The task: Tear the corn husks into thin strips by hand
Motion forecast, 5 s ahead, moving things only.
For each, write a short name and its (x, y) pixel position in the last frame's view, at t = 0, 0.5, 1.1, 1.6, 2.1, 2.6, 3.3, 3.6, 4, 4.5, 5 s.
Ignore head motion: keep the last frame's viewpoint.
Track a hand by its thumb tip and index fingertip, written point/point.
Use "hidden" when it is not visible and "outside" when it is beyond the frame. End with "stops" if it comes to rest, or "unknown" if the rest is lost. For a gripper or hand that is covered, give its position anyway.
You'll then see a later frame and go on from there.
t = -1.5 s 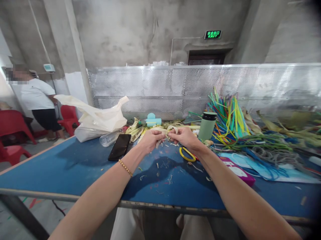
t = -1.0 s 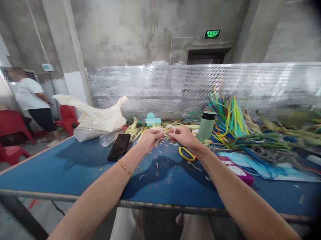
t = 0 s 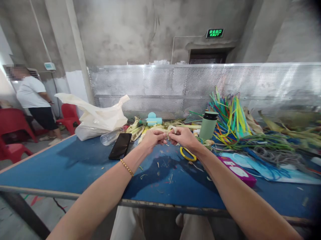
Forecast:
pale corn husk strip: (168, 133) (167, 131) (165, 130) (164, 130) (162, 131) (162, 131) (167, 132) (168, 133) (169, 134) (170, 140) (170, 140)
left hand: (169, 135)/(168, 136) (168, 133)/(166, 134) (167, 131)/(164, 131) (166, 129)/(164, 132) (165, 128)/(164, 130) (165, 129)/(164, 130) (170, 134)/(169, 137) (170, 135)/(169, 140) (171, 135)/(170, 141) (174, 141)/(170, 146) (174, 141)/(170, 145)
right hand: (169, 136)/(170, 137) (169, 131)/(171, 133) (166, 134)/(166, 140) (165, 135)/(166, 140) (163, 136)/(164, 141) (163, 137)/(164, 142) (168, 129)/(169, 135) (168, 129)/(170, 133) (168, 129)/(171, 135) (168, 135)/(169, 138) (168, 134)/(169, 137)

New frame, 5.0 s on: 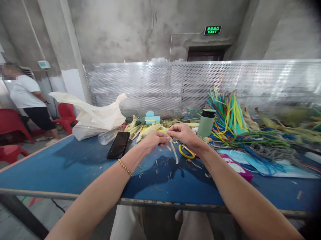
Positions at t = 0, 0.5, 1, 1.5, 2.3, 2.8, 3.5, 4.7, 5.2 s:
pale corn husk strip: (169, 138) (169, 138) (167, 136) (168, 135) (168, 135) (163, 128) stops
left hand: (172, 139)/(169, 143) (174, 141)/(169, 145) (169, 136)/(166, 139) (170, 135)/(166, 138) (170, 136)/(170, 137) (165, 129)/(162, 129) (165, 129)/(162, 132) (164, 128)/(161, 132) (166, 131)/(163, 134)
right hand: (166, 132)/(168, 135) (167, 133)/(168, 136) (168, 131)/(168, 136) (169, 132)/(169, 135) (170, 131)/(169, 134) (164, 131)/(162, 132) (160, 133)/(163, 136) stops

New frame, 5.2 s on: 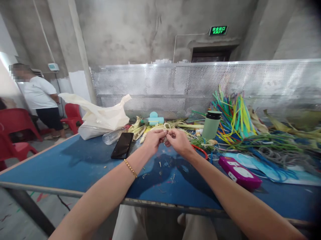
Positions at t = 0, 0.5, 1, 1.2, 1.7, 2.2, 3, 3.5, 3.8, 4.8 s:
right hand: (166, 136)/(167, 138) (165, 137)/(166, 138) (179, 128)/(179, 122) (177, 126)/(174, 126) (171, 132)/(171, 134) (170, 132)/(171, 133) (169, 130)/(172, 132) (171, 127)/(171, 132) (172, 127)/(173, 131) (171, 131)/(173, 134)

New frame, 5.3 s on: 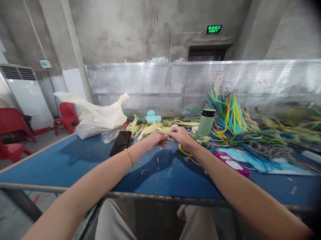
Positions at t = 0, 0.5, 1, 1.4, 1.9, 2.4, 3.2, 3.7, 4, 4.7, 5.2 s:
pale corn husk strip: (168, 133) (164, 135) (166, 135) (167, 135) (166, 137) (168, 142) (169, 143) (167, 143) (167, 142) (167, 140) (166, 133)
left hand: (170, 138)/(167, 141) (168, 139)/(163, 143) (169, 139)/(166, 141) (169, 139)/(166, 142) (169, 145)/(168, 145) (171, 143)/(168, 144) (171, 146)/(168, 146) (167, 142)/(164, 142) (168, 142)/(165, 142) (169, 142)/(166, 142) (165, 134)/(164, 133)
right hand: (169, 134)/(170, 137) (164, 137)/(167, 139) (167, 136)/(168, 138) (170, 132)/(172, 137) (164, 139)/(166, 140) (165, 136)/(168, 139) (165, 135)/(168, 140) (168, 141)/(169, 143) (168, 140)/(169, 142) (170, 138)/(170, 141) (173, 126)/(172, 127)

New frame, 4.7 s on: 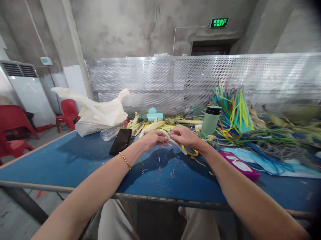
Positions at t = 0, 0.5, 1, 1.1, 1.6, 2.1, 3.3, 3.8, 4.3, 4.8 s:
pale corn husk strip: (170, 138) (168, 131) (166, 133) (165, 134) (164, 137) (163, 138) (161, 139) (160, 139) (163, 131) (167, 130)
left hand: (171, 140)/(168, 141) (167, 132)/(166, 131) (168, 129)/(166, 129) (168, 130)/(166, 130) (168, 129)/(164, 133) (168, 129)/(163, 133) (169, 130)/(164, 134) (170, 129)/(163, 134) (167, 130)/(165, 133) (168, 129)/(166, 133)
right hand: (172, 137)/(172, 139) (176, 123)/(174, 125) (165, 132)/(168, 138) (164, 133)/(168, 139) (163, 135)/(167, 141) (162, 135)/(165, 140) (161, 137)/(166, 142) (161, 137)/(166, 142) (164, 129)/(165, 132) (166, 127)/(169, 134)

